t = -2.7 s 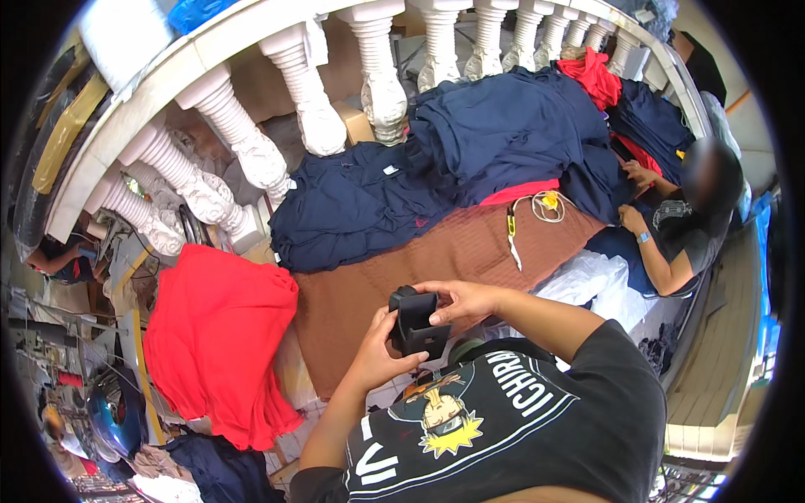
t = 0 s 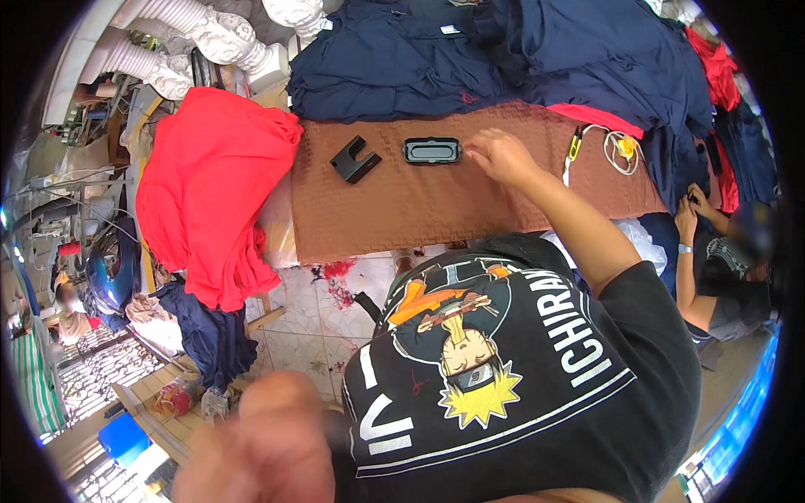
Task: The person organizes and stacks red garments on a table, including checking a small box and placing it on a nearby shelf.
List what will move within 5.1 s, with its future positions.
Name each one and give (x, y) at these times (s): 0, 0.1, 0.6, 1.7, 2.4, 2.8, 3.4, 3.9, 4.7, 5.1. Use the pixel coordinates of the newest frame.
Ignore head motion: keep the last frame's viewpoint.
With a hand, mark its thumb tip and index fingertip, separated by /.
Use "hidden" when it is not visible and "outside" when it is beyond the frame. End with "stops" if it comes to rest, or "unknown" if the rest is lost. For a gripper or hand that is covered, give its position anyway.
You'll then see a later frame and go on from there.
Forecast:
phone in rugged black case: (431, 151) (431, 151) (435, 147) (427, 150) (216, 66) hidden hidden hidden hidden hidden
left hand: outside outside (494, 479)/(537, 459) unknown
right hand: (471, 151)/(470, 144) (477, 157)/(475, 150) (461, 163)/(457, 151) (450, 171)/(450, 159) (344, 134)/(339, 101) (398, 152)/(398, 139) (405, 174)/(405, 162) (438, 185)/(435, 172) unknown

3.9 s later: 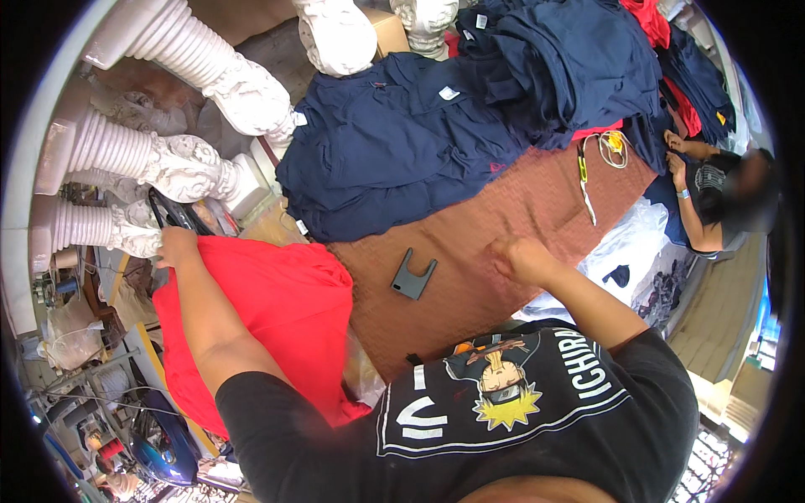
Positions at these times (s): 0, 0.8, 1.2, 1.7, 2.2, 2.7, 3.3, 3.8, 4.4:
cardboard box with cartoon sticker: (387, 33) (387, 33) (374, 11) (368, 22) (375, 12) (384, 13) outside (528, 164) (500, 239)
left hand: (179, 231)/(170, 231) (401, 29)/(371, 9) (388, 24)/(371, 22) (379, 35)/(359, 32) (411, 40)/(379, 27) (404, 41)/(369, 34) (414, 8)/(359, 14) (541, 250)/(546, 220) (472, 285)/(436, 260)

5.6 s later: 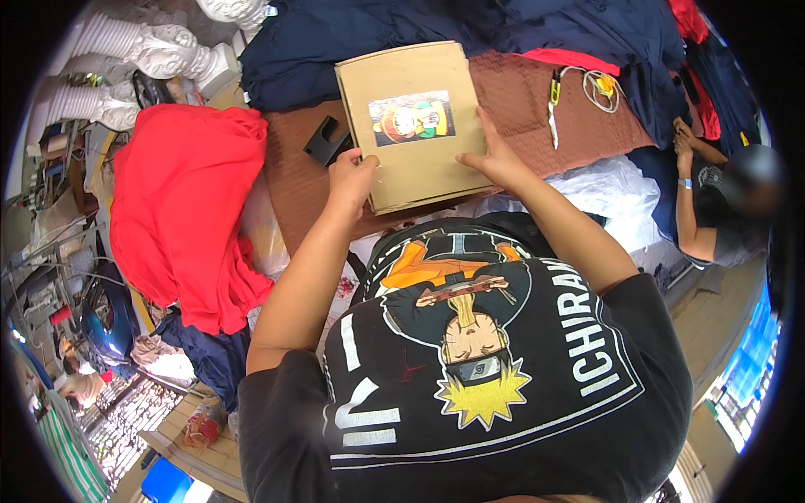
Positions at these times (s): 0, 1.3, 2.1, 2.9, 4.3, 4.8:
black notched plastic holder: (327, 142) (327, 142) (327, 142) (327, 142) (327, 142) (312, 115)
cardboard box with cartoon sticker: (413, 126) (394, 131) (396, 131) (407, 131) (434, 126) (461, 119)
left hand: (374, 158)/(358, 151) (356, 162)/(331, 144) (344, 159)/(335, 150) (379, 150)/(358, 147) (361, 117)/(351, 86) (334, 122)/(292, 96)
right hand: (460, 157)/(481, 111) (441, 161)/(458, 119) (445, 155)/(459, 121) (455, 150)/(474, 112) (489, 107)/(482, 66) (551, 91)/(536, 76)

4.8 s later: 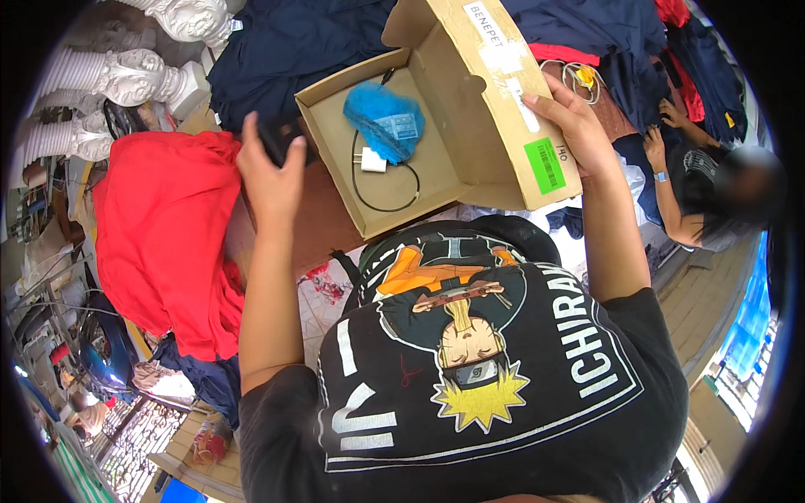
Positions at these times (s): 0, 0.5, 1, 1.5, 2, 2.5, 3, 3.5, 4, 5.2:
black notched plastic holder: (280, 138) (336, 109) (328, 128) (328, 128) (328, 128) hidden hidden hidden hidden hidden
cardboard box with cartoon sticker: (434, 132) (431, 132) (396, 141) (411, 140) (380, 141) stops
left hand: (304, 144)/(259, 120) (349, 115)/(324, 110) (299, 98)/(299, 93) (340, 26)/outside (352, 41)/(343, 27) (310, 91)/(304, 91) (322, 126)/(314, 128) (323, 128)/(308, 135) (348, 183)/(333, 167) (365, 243)/(341, 202)
right hand: (529, 96)/(511, 79) (519, 98)/(503, 76) (448, 143)/(441, 84) (494, 115)/(472, 72) (437, 145)/(431, 88) (398, 180)/(380, 137) (426, 153)/(417, 110) (435, 151)/(427, 108) (435, 150)/(428, 108) (436, 147)/(433, 102)

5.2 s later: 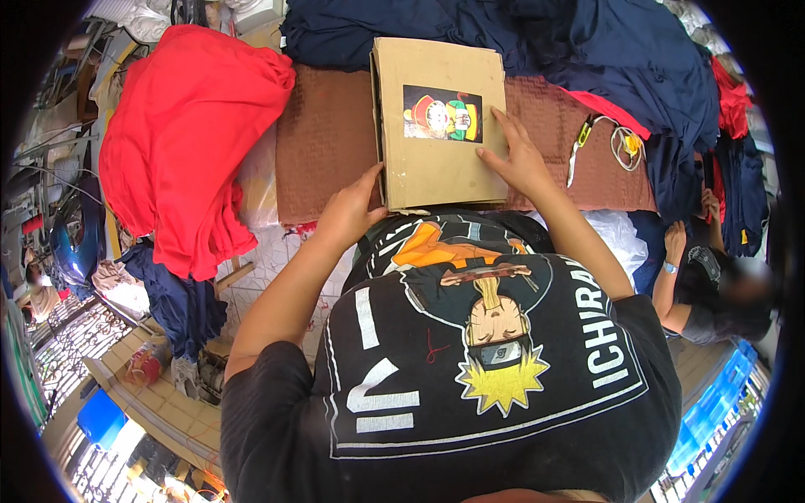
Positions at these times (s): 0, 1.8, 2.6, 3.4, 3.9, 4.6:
cardboard box with cartoon sticker: (440, 123) (434, 123) (432, 125) (433, 126) (433, 123) (371, 72)
left hand: (385, 211)/(377, 163) (383, 98)/(382, 98) (390, 97)/(373, 103) (390, 79)/(370, 73) (382, 143)/(382, 136) (314, 125)/(316, 107)
right hand: (485, 150)/(499, 110) (477, 164)/(492, 113) (482, 165)/(495, 114) (479, 162)/(497, 114) (484, 159)/(481, 142) (459, 96)/(447, 82)

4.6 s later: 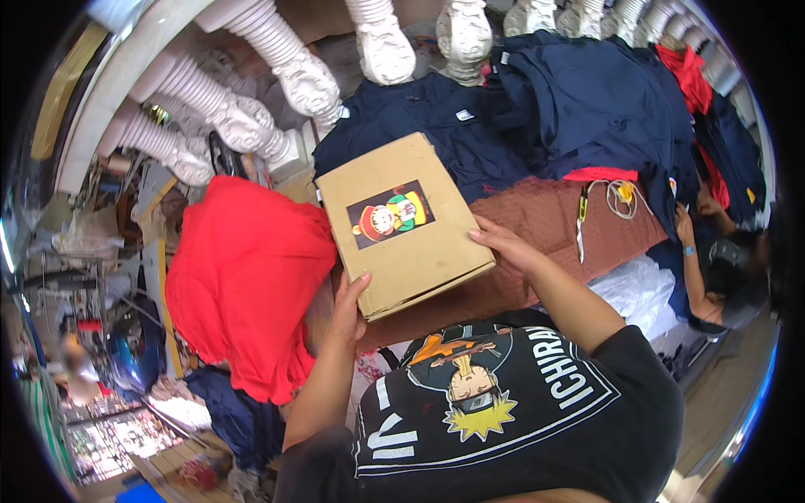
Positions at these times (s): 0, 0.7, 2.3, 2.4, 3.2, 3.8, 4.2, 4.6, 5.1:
cardboard box with cartoon sticker: (402, 223) (439, 124) (441, 15) (446, 13) (424, 69) (429, 67) (428, 69) (432, 70) (434, 72)
left hand: (368, 275)/(364, 256) (385, 174)/(394, 162) (460, 201)/(455, 158) (461, 203)/(456, 164) (459, 210)/(453, 183) unknown
right hand: (474, 229)/(462, 214) (492, 162)/(508, 119) (494, 5)/outside (460, 0)/outside (407, 43)/(418, 28) (414, 38)/(422, 23) (414, 32)/(425, 20) (413, 34)/(423, 21) (416, 38)/(421, 28)

